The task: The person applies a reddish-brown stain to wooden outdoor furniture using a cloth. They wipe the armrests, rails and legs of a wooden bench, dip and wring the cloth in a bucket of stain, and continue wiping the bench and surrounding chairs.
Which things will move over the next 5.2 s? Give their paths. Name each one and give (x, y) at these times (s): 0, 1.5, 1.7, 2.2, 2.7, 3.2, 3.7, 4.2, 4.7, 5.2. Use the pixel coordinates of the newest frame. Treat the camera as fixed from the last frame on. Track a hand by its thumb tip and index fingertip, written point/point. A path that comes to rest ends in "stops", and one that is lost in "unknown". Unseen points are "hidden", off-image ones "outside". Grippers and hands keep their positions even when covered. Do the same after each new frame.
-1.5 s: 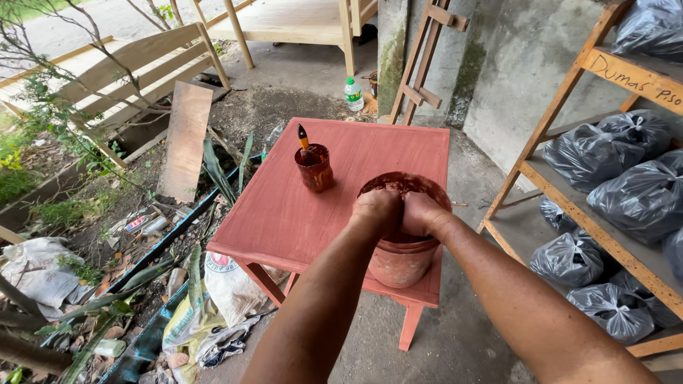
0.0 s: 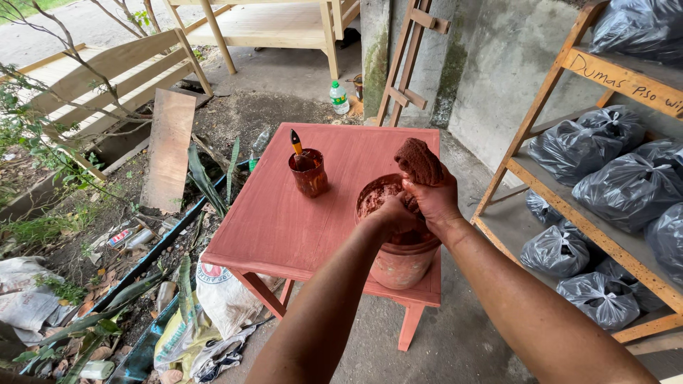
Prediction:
reddish-brown stained cloth: (419, 171) (427, 156) (414, 161) (409, 168) (409, 166) (409, 158) (412, 158) (413, 160) (413, 157) (406, 153)
left hand: (428, 227)/(418, 199) (396, 181)/(420, 185) (402, 177)/(423, 183) (408, 194)/(419, 201) (408, 192)/(419, 199) (422, 200)/(412, 185) (421, 207)/(418, 199) (419, 216)/(410, 210) (417, 217)/(410, 207) (419, 215)/(404, 184)
right hand: (403, 181)/(411, 163) (406, 167)/(410, 165) (402, 176)/(409, 168) (401, 188)/(408, 177) (397, 180)/(410, 175) (397, 176)/(404, 167) (401, 180)/(404, 172) (403, 184)/(405, 179) (402, 181)/(404, 176) (393, 160)/(413, 151)

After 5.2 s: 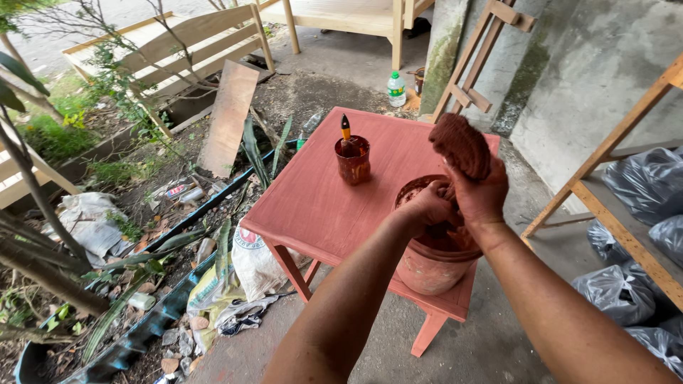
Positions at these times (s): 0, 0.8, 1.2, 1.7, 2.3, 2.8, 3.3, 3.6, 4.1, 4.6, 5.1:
reddish-brown stained cloth: (461, 155) (294, 178) (153, 235) (55, 290) outside outside outside outside hidden hidden hidden
left hand: (462, 222)/(452, 187) (290, 206)/(285, 186) (161, 255)/(160, 249) (61, 298)/(41, 293) outside outside unknown
right hand: (445, 160)/(469, 153) (276, 167)/(298, 139) (117, 222)/(133, 193) (7, 287)/(24, 253) outside outside outside outside unknown

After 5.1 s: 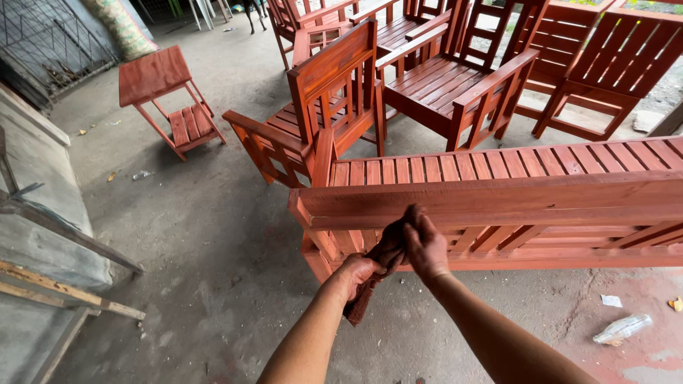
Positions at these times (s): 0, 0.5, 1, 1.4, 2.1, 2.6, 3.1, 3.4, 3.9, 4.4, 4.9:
reddish-brown stained cloth: (384, 256) (348, 257) (316, 253) (333, 250) (500, 243) (547, 246) (500, 251) (429, 263) (335, 267) (311, 247) (323, 271)
left hand: (387, 271)/(388, 263) (361, 274)/(359, 269) (322, 278)/(322, 273) (343, 288)/(342, 285) (502, 287)/(489, 283) (533, 248)/(540, 252) (499, 251)/(509, 255) (411, 287)/(416, 284) (324, 288)/(328, 285) (313, 284)/(324, 276) (305, 294)/(307, 292)
right hand: (408, 227)/(413, 210) (351, 236)/(349, 223) (309, 254)/(317, 238) (337, 271)/(332, 243) (493, 253)/(502, 231) (539, 251)/(554, 232) (501, 250)/(516, 234) (441, 249)/(452, 238) (347, 249)/(348, 242) (302, 226)/(306, 216) (338, 250)/(337, 241)

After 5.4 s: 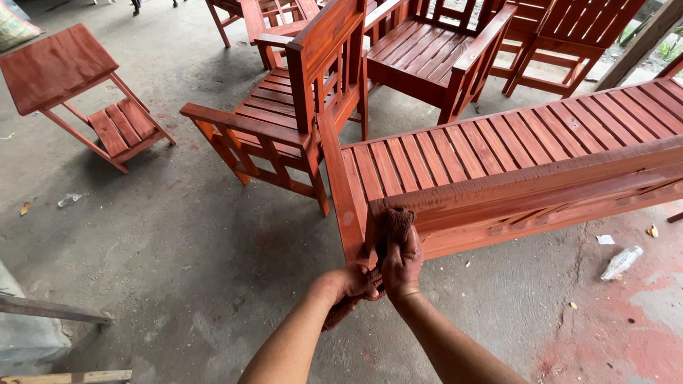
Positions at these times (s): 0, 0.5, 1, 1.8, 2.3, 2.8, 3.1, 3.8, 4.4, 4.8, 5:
reddish-brown stained cloth: (384, 243) (379, 276) (388, 313) (371, 282) (373, 297) (371, 290) (368, 280) (373, 266) (398, 253) (427, 238) (432, 234)
left hand: (371, 298)/(374, 291) (372, 303)/(376, 290) (372, 327)/(368, 326) (375, 303)/(376, 295) (374, 317)/(376, 310) (364, 315)/(370, 310) (362, 310)/(367, 305) (359, 300)/(361, 295) (379, 266)/(384, 261) (435, 242)/(444, 235) (438, 244)/(435, 238)
right hand: (393, 232)/(391, 221) (387, 242)/(387, 234) (406, 293)/(402, 287) (378, 256)/(381, 262) (372, 243)/(365, 250) (381, 257)/(375, 252) (378, 246)/(370, 242) (392, 222)/(385, 220) (436, 227)/(420, 228) (456, 259)/(417, 242) (461, 249)/(429, 230)

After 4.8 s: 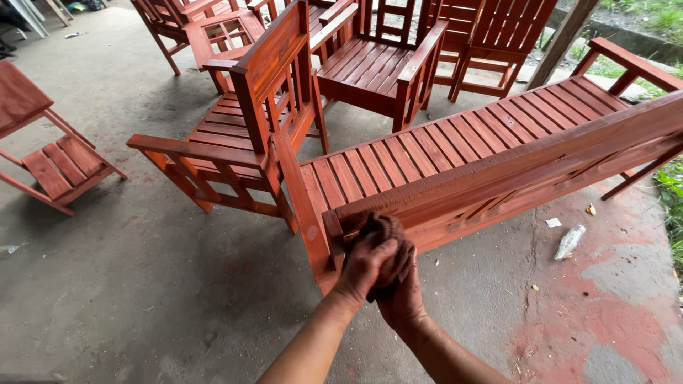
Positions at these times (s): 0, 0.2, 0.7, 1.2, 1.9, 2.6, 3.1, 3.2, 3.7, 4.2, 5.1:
reddish-brown stained cloth: (384, 240) (390, 235) (386, 222) (432, 222) (567, 165) (487, 193) (394, 228) (392, 229) (415, 224) (485, 206) (517, 188)
left hand: (392, 243)/(401, 235) (396, 244)/(394, 239) (372, 238)/(366, 231) (400, 229)/(402, 225) (482, 205)/(488, 199) (449, 223)/(461, 219) (380, 240)/(380, 241) (382, 244)/(382, 245) (393, 245)/(403, 242) (483, 209)/(496, 204) (468, 232)/(478, 225)
right hand: (414, 256)/(375, 245) (418, 246)/(388, 232) (380, 217)/(398, 214) (451, 202)/(460, 199) (595, 143)/(581, 139) (477, 185)/(510, 176) (359, 233)/(367, 229) (362, 235)/(365, 230) (419, 212)/(411, 213) (478, 194)/(486, 197) (544, 162)/(521, 154)

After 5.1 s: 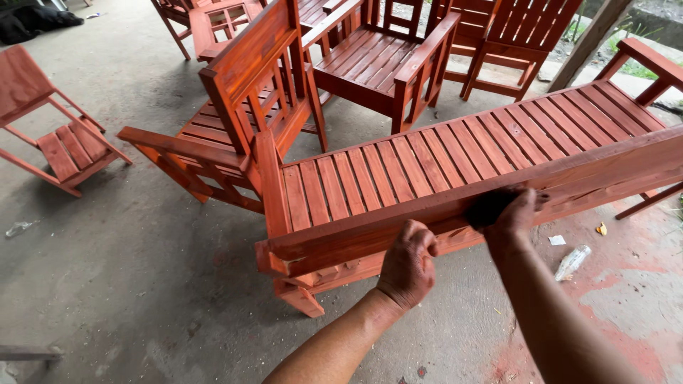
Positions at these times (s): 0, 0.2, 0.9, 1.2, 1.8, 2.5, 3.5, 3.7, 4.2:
reddish-brown stained cloth: (493, 208) (445, 219) (320, 247) (326, 268) (360, 261) (507, 222) (436, 239) (385, 253) (307, 277)
left hand: (420, 257)/(430, 252) (379, 259)/(381, 251) (307, 267)/(299, 267) (312, 273)/(304, 276) (319, 264)/(318, 266) (420, 233)/(422, 241) (355, 297)/(359, 301) (331, 305)/(335, 309) (297, 320)/(297, 323)
right hand: (524, 183)/(501, 171) (461, 204)/(466, 205) (320, 250)/(322, 244) (323, 273)/(313, 273) (378, 232)/(381, 242) (529, 195)/(526, 199) (460, 219)/(447, 217) (404, 230)/(391, 229) (327, 250)/(308, 255)

